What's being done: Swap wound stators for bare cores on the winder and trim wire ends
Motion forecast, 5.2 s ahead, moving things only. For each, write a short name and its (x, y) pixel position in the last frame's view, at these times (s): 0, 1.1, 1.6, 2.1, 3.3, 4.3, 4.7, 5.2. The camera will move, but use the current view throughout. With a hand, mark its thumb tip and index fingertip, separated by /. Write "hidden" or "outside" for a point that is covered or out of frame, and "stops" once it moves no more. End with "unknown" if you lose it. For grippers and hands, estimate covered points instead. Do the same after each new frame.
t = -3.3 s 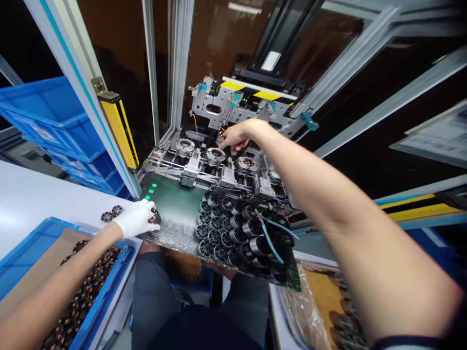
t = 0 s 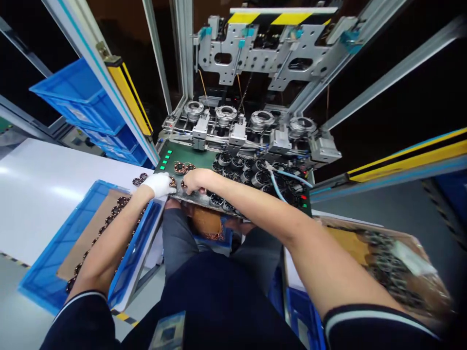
bare silver and black stator core: hidden (207, 184) (203, 116) hidden (217, 127) (224, 173) (218, 156) (193, 94)
bare silver and black stator core: hidden (238, 189) (244, 120) (249, 128) (251, 130) (259, 182) (249, 158) (234, 101)
right hand: (188, 194)/(193, 192) (234, 198)/(235, 186) (232, 129)/(242, 116) (236, 138)/(247, 117) (245, 132)/(252, 119) (257, 196)/(263, 168) (246, 168)/(255, 148) (227, 112)/(232, 97)

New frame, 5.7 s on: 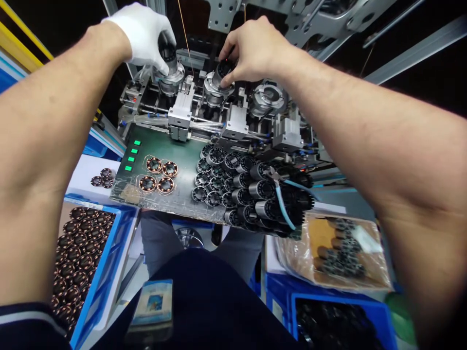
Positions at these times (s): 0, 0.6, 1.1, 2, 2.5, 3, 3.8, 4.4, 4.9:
bare silver and black stator core: (169, 56) (168, 59) (176, 70) (164, 63) stops
bare silver and black stator core: (224, 72) (223, 69) (214, 80) (223, 77) stops
bare silver and black stator core: hidden hidden hidden (197, 197) (248, 100) (252, 97) (238, 100) (346, 275) (351, 180)
bare silver and black stator core: hidden hidden hidden (238, 215) (327, 124) (352, 119) (322, 123) outside outside
left hand: (165, 79)/(162, 43) (161, 85)/(166, 53) (189, 108)/(175, 55) (204, 206)/(200, 201) (264, 118)/(257, 85) (275, 119)/(266, 81) (255, 118)/(242, 90) outside/(403, 248) (382, 253)/(399, 168)
right hand: (211, 89)/(222, 64) (216, 84)/(237, 70) (206, 105)/(215, 67) (231, 219)/(229, 213) (304, 130)/(318, 111) (322, 128)/(341, 99) (297, 132)/(310, 110) unknown

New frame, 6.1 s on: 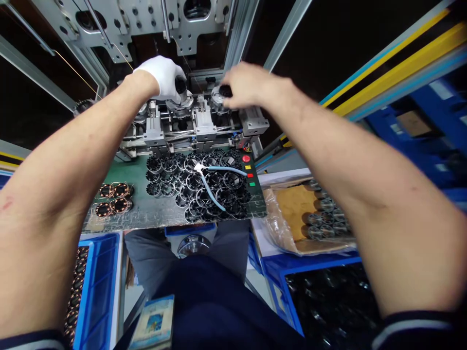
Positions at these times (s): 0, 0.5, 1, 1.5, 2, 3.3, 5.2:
copper-wound stator: (104, 208) (104, 208) (104, 208) (104, 208) (104, 208) (79, 230) (172, 293)
bare silver and black stator core: (180, 88) (180, 89) (175, 97) (175, 97) (175, 97) (175, 97) hidden
left hand: (190, 101)/(185, 84) (188, 108)/(182, 73) (144, 104)/(135, 68) (95, 122)/(81, 88) (122, 114)/(119, 81) (105, 214)/(90, 207) (190, 303)/(177, 277)
right hand: (219, 113)/(219, 92) (218, 114)/(216, 84) (218, 122)/(214, 86) (215, 111)/(216, 77) (176, 100)/(178, 59) (251, 202)/(250, 184) (193, 317)/(193, 316)

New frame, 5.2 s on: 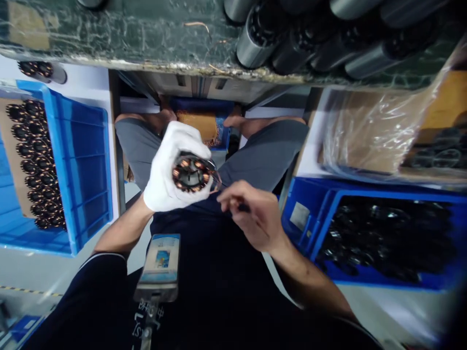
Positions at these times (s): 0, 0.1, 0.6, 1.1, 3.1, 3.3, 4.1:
copper-wound stator: (192, 173) (205, 186) (199, 183) (179, 164) (236, 194) (238, 201) (237, 215)
left hand: (223, 193)/(202, 153) (228, 212)/(214, 169) (211, 194)/(216, 175) (213, 170)/(201, 151) unknown
right hand: (225, 212)/(218, 210) (226, 199)/(231, 217) (231, 219)/(233, 234) (217, 220)/(222, 233) (251, 213)/(270, 224) (258, 206)/(265, 219) (253, 221)/(271, 223)

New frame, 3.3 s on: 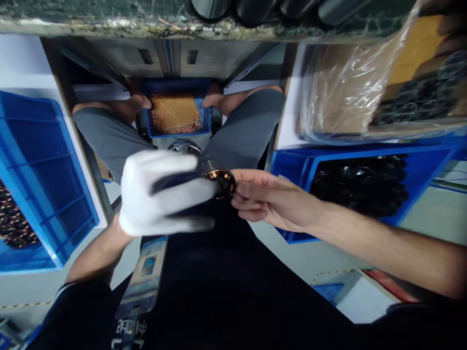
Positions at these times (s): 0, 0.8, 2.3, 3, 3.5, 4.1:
copper-wound stator: (218, 184) (219, 197) (7, 32) outside stops
copper-wound stator: hidden hidden (82, 159) (188, 181) (181, 189) (187, 187)
right hand: (237, 186)/(247, 197) (235, 202)/(254, 201) outside (182, 201)/(184, 193) (177, 206)/(177, 198) (181, 202)/(181, 195)

